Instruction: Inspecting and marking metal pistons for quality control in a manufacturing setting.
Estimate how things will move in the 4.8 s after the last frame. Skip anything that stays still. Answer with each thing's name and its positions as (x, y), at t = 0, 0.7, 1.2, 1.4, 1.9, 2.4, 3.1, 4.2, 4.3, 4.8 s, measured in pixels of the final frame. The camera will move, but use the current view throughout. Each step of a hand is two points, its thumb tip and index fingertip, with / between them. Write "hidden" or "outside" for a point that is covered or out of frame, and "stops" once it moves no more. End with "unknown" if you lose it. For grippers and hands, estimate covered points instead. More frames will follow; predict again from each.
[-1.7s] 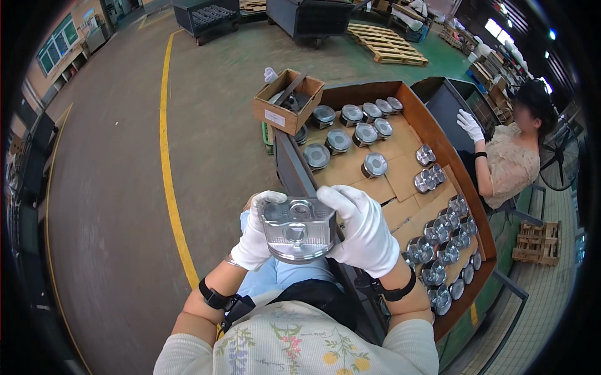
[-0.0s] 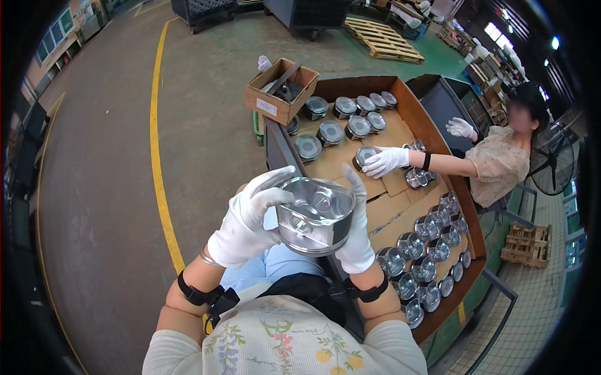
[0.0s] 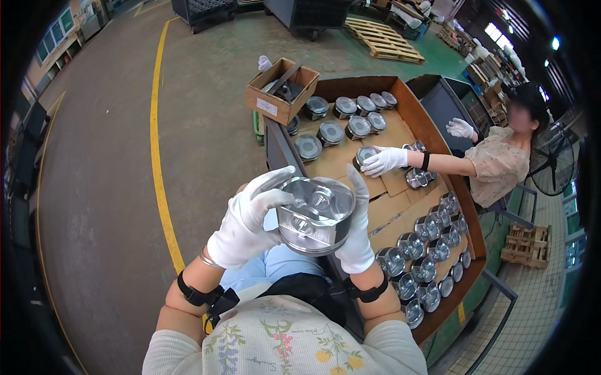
silver metal piston: (315, 216) (330, 217) (330, 224) (315, 234) (316, 239) (325, 239) (355, 241) (445, 275) (441, 271) (446, 275)
left hand: (287, 230)/(293, 200) (306, 251)/(293, 181) (314, 281)/(306, 192) (320, 271)/(307, 198) (314, 272)/(309, 206) (321, 275)/(319, 201) (334, 268)/(347, 212) (327, 239)/(327, 217) (318, 234)/(319, 215) (329, 242)/(327, 227)
right hand: (349, 203)/(347, 168) (336, 207)/(323, 188) (374, 214)/(344, 191) (340, 243)/(337, 197) (326, 226)/(347, 192) (359, 214)/(380, 202) (410, 247)/(430, 240) (438, 277)/(438, 272) (432, 273)/(434, 270) (423, 228)/(422, 228)

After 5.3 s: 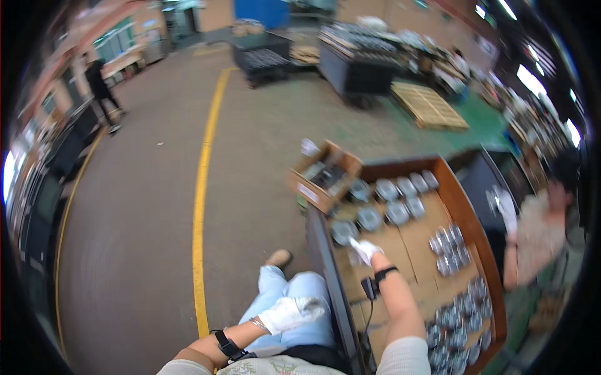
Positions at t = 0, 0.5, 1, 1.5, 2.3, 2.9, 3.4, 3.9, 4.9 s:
silver metal piston: (345, 232) (359, 240) (373, 263) (334, 324) (304, 325) (310, 321) (322, 323) (318, 329) (334, 337)
left hand: (317, 315)/(317, 304) (313, 308)/(315, 296) (315, 316)/(315, 306) (316, 311)/(318, 284) (307, 326)/(292, 287) (305, 324)/(298, 300) (313, 319)/(314, 284) (317, 325)/(313, 305) (326, 357)/(332, 299)
right hand: (347, 240)/(355, 251) (367, 237)/(366, 242) (389, 260)/(381, 255) (344, 308)/(348, 297) (320, 325)/(328, 302) (315, 317)/(334, 288) (322, 321)/(335, 288) (317, 321)/(353, 293) (366, 306)/(340, 285)

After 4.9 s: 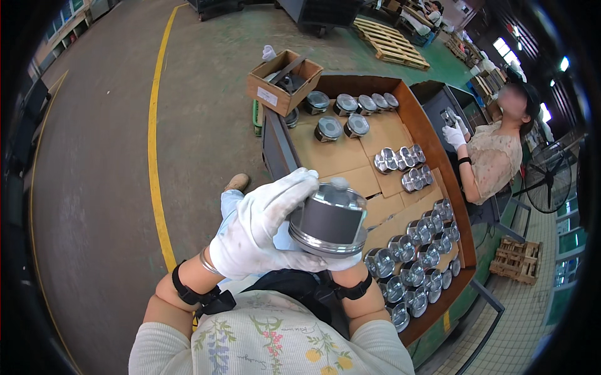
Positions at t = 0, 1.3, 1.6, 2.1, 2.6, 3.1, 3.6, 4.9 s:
silver metal piston: (328, 219) (312, 217) (305, 209) (272, 242) (286, 218) (273, 229) (282, 223) (312, 238)
left hand: (312, 267)/(313, 183) (310, 245)/(306, 188) (297, 245)/(286, 193) (292, 235)/(276, 188) (288, 224)/(283, 199) (277, 222)/(273, 198) (280, 228)/(276, 205) (242, 211)/(249, 221)
right hand: (347, 200)/(313, 180) (343, 212)/(355, 197) (276, 239)/(283, 216) (304, 209)/(302, 212) (316, 195)/(315, 197) (308, 195)/(310, 208) (315, 195)/(314, 207) (352, 201)/(334, 209)

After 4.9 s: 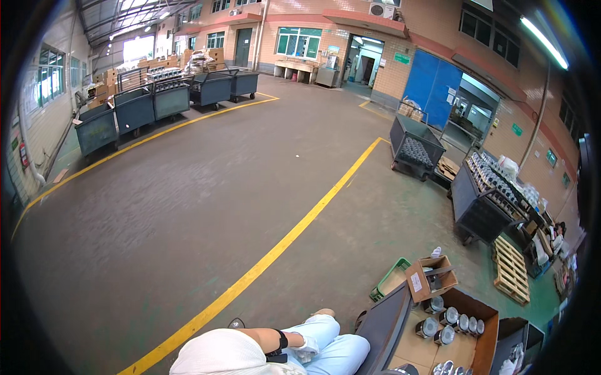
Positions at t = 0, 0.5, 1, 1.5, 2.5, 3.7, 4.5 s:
silver metal piston: (402, 371) outside hidden hidden hidden hidden hidden
silver metal piston: (427, 328) (427, 328) (427, 328) (427, 328) (427, 328) (433, 340) (428, 342)
left hand: (330, 334)/(324, 344) (306, 337)/(300, 346) (311, 337)/(301, 344) (309, 336)/(299, 342) (310, 346)/(301, 351) (332, 330)/(333, 336) (318, 352)/(310, 360)
right hand: outside/(404, 374) outside unknown

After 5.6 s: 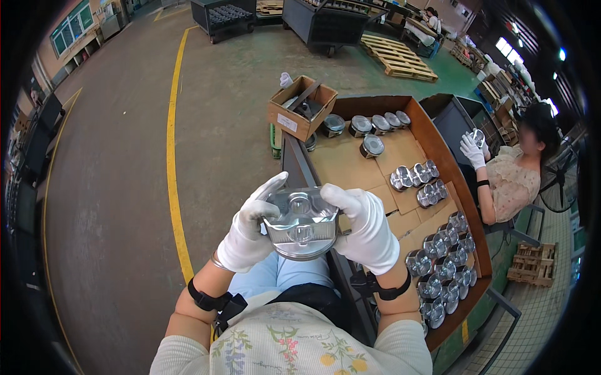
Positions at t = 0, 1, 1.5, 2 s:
silver metal piston: (300, 222) (328, 227) (321, 223) (334, 229)
left hand: (295, 230)/(278, 210) (304, 233)/(306, 194) (306, 242)/(310, 210) (320, 248)/(320, 200)
right hand: (326, 223)/(325, 189) (350, 207)/(329, 191) (307, 233)/(346, 202) (307, 234)/(313, 206)

